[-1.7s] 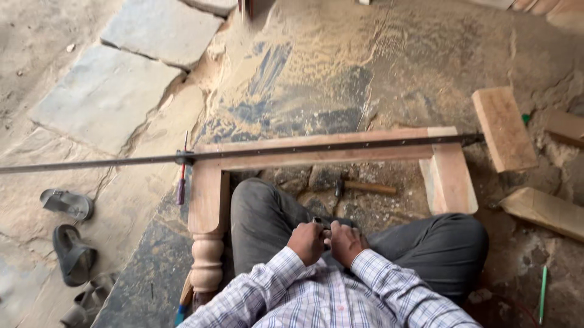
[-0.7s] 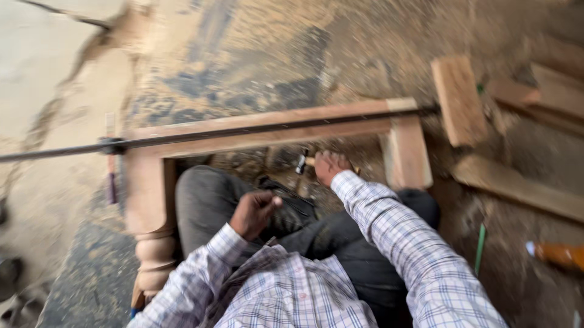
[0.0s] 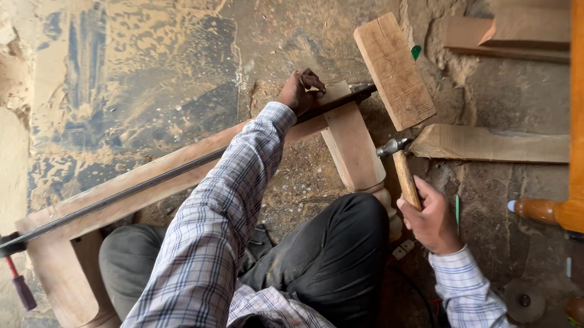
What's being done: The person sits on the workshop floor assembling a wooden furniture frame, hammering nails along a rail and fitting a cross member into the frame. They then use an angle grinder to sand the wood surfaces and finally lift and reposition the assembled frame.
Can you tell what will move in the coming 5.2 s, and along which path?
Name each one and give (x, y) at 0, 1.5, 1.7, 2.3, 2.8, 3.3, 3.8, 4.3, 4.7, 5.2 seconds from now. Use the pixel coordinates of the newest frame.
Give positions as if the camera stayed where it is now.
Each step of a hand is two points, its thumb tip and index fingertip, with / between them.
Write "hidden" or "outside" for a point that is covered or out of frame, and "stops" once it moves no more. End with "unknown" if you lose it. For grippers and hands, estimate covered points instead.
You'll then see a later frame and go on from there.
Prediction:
hammer with wooden handle: (402, 170) (393, 87) (350, 90) (354, 91) (348, 88) (364, 90) (370, 87) (390, 92) (357, 90) (366, 90)
left hand: (323, 92)/(327, 89) (294, 86)/(297, 86) (282, 92)/(285, 78) (286, 90)/(281, 91) (291, 93)/(285, 90) (290, 93)/(283, 92) (288, 92)/(282, 94) (289, 95)/(285, 93) (289, 93)/(282, 92) (292, 90)/(284, 86)
right hand: (396, 198)/(399, 179) (373, 144)/(392, 128) (346, 125)/(349, 97) (354, 131)/(357, 103) (356, 136)/(359, 106) (370, 135)/(379, 117) (379, 136)/(390, 110) (383, 137)/(401, 111) (366, 141)/(376, 108) (371, 143)/(381, 118)

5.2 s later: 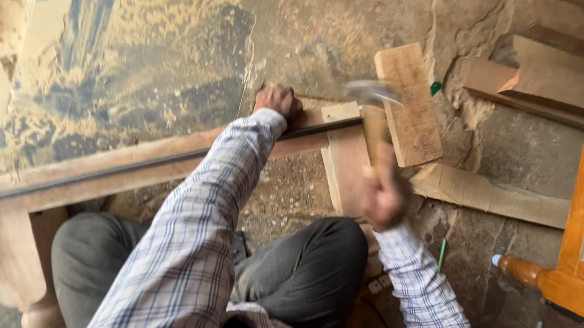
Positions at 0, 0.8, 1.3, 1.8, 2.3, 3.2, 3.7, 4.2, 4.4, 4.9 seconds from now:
hammer with wooden handle: (375, 123) (340, 130) (338, 125) (346, 122) (343, 119) (311, 192) stops
left hand: (298, 100)/(291, 94) (294, 97)/(288, 93) (300, 103)/(293, 98) (294, 100)/(291, 94) (298, 101)/(290, 102) (297, 114)/(285, 116) (293, 123)/(306, 112) (288, 122)/(298, 108) (294, 124)/(295, 112) (293, 125)/(292, 112)
right hand: (369, 176)/(384, 152) (346, 167)/(351, 139) (349, 164)/(352, 132) (353, 163)/(357, 131) (356, 157)/(355, 125) (428, 154)/(425, 160) unknown

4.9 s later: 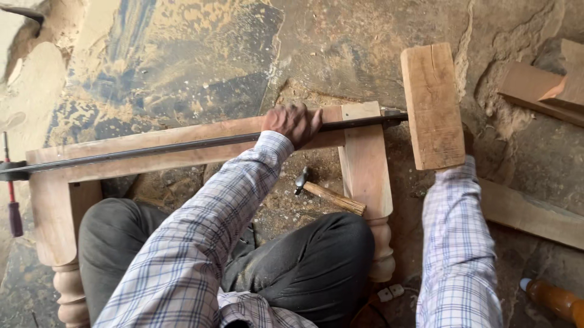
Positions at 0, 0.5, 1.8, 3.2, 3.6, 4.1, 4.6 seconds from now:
hammer with wooden handle: (324, 193) (324, 193) (324, 193) (390, 134) (392, 150) (363, 136) (376, 130)
long metal bar clamp: (192, 146) (153, 145) (127, 92) (229, 71) stops
rectangular wooden block: (433, 106) hidden hidden (437, 70) stops
left hand: (311, 123)/(311, 110) (269, 110)/(264, 96) (27, 91)/(41, 96) (297, 160)/(301, 112) stops

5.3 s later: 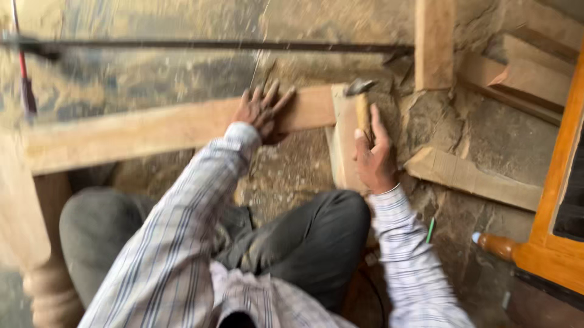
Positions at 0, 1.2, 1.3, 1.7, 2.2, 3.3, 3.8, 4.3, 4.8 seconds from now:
hammer with wooden handle: (362, 111) (273, 142) (272, 142) (275, 150) (267, 160) (258, 152) (264, 159) (229, 189) (160, 186)
small metal nail: hidden hidden hidden hidden hidden outside (9, 266) (25, 202) (23, 136)
left hand: (287, 135)/(290, 88) outside outside outside outside outside outside/(2, 291) (16, 206)/(8, 199) (20, 139)/(13, 136)
right hand: (357, 129)/(365, 112) (252, 146)/(256, 146) (251, 147)/(256, 146) (255, 158)/(268, 147) (259, 169)/(269, 163) (256, 165)/(276, 164) (259, 171)/(275, 168) (229, 205)/(236, 193) (164, 212)/(169, 191)

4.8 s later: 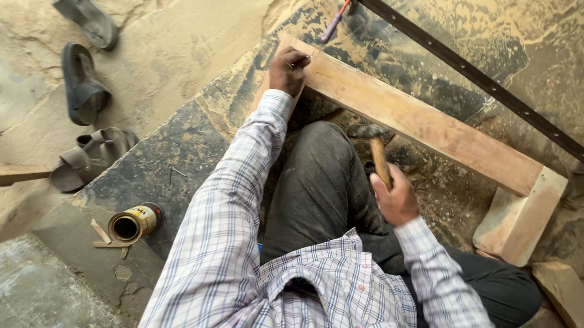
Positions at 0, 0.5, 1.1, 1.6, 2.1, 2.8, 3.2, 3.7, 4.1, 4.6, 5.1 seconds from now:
hammer with wooden handle: (379, 157) (345, 85) (352, 83) (340, 73) (338, 76) (335, 74) (331, 78) (336, 72) (375, 68) (382, 66) (374, 56)
left hand: (308, 59)/(308, 54) (307, 63)/(309, 60) (306, 64)/(310, 61) (305, 65)/(311, 63) (307, 63)/(310, 61) (303, 63)/(308, 61) (305, 62)/(307, 61) (306, 62)/(309, 62) (286, 68)/(278, 51) (286, 61)/(281, 56) (288, 60)/(278, 51)
right hand: (373, 178)/(378, 164) (343, 115)/(359, 84) (346, 112)/(365, 81) (335, 102)/(352, 70) (335, 104)/(349, 73) (334, 103)/(347, 73) (332, 105)/(338, 77) (333, 100)/(339, 73) (353, 104)/(369, 85) (352, 94)/(358, 69) (355, 85)/(363, 54)

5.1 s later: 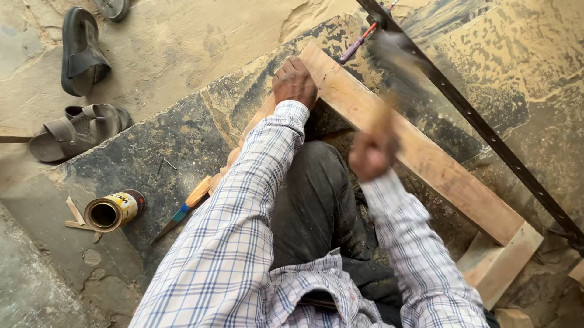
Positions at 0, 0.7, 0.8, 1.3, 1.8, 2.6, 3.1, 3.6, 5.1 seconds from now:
hammer with wooden handle: (388, 96) (362, 76) (407, 71) (437, 113) (440, 117) (443, 123) (399, 74) (363, 77) (407, 213)
left hand: (300, 73)/(291, 62) (303, 73)/(298, 68) (302, 74)/(297, 70) (300, 70)/(295, 66) (303, 70)/(298, 65) (299, 71)/(295, 65) (297, 71)/(294, 67) (303, 74)/(293, 64) (171, 150)/(170, 155)
right hand: (364, 119)/(378, 92) (366, 120)/(377, 87) (377, 124)/(396, 100) (372, 126)/(378, 106) (358, 132)/(368, 120) (381, 150)/(389, 140) (376, 137)/(377, 126) (361, 128)/(378, 100) (400, 222)/(411, 216)

